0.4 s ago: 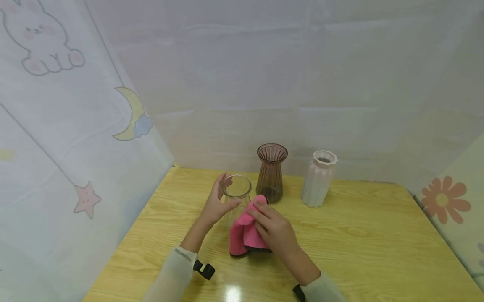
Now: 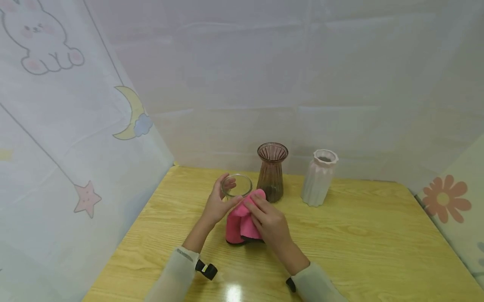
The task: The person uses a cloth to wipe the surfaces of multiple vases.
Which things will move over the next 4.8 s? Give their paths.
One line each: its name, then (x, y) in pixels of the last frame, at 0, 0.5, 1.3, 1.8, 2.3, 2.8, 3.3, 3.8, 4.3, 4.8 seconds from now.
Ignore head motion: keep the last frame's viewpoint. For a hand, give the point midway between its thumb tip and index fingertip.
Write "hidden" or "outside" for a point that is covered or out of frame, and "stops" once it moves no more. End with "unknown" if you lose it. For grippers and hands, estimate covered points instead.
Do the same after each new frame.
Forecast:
pink cleaning cloth: (244, 219) (245, 223) (249, 236) (247, 218) (244, 221) (245, 229) (246, 235) (247, 234) (250, 231) (254, 225)
right hand: (252, 206) (251, 217) (254, 225) (255, 206) (249, 211) (251, 222) (253, 224) (256, 220) (258, 216) (266, 212)

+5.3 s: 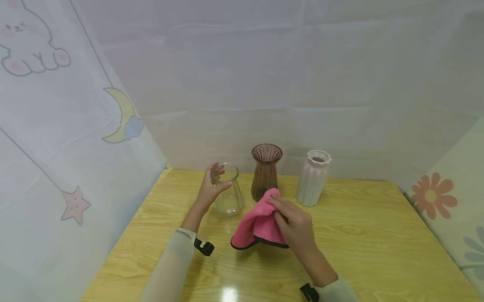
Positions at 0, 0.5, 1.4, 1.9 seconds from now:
clear glass vase: (228, 190) (226, 187) (222, 181) (224, 182)
pink cleaning cloth: (260, 222) (274, 220) (295, 216) (299, 211)
left hand: (229, 172) (227, 168) (223, 161) (240, 144)
right hand: (276, 206) (293, 202) (320, 200) (325, 195)

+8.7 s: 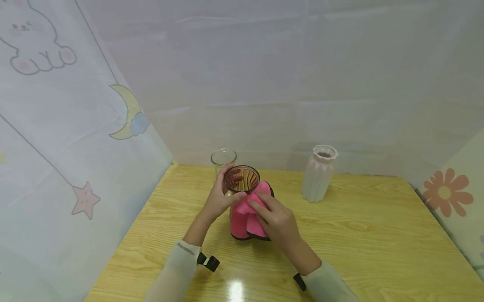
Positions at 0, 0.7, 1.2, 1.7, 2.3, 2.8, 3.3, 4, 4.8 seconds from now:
pink cleaning cloth: (250, 214) (251, 227) (251, 222) (249, 214) (249, 226) (250, 229) (245, 212) (246, 220) (249, 228)
right hand: (256, 207) (254, 220) (254, 216) (252, 209) (252, 220) (254, 222) (250, 205) (251, 213) (256, 218)

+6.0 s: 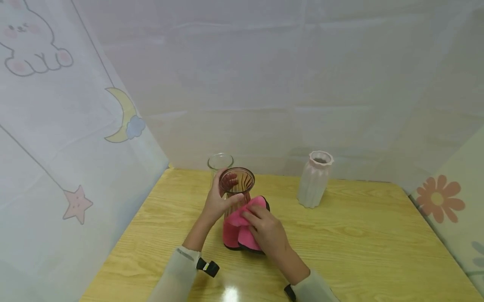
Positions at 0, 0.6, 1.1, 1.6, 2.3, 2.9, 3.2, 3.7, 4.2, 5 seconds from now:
pink cleaning cloth: (244, 226) (245, 236) (245, 221) (244, 219) (245, 232) (245, 228) (245, 216) (245, 219) (246, 228) (246, 217)
right hand: (248, 219) (250, 228) (251, 214) (249, 212) (250, 226) (253, 220) (252, 208) (250, 212) (252, 222) (254, 207)

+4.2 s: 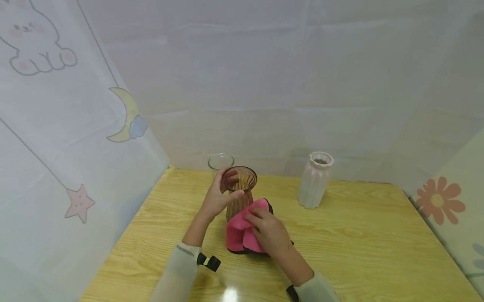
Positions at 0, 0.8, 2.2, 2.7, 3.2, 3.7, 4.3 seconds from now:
pink cleaning cloth: (247, 228) (247, 217) (248, 235) (250, 221) (248, 219) (251, 232) (252, 232)
right hand: (252, 222) (255, 207) (255, 225) (254, 210) (251, 211) (253, 222) (254, 222)

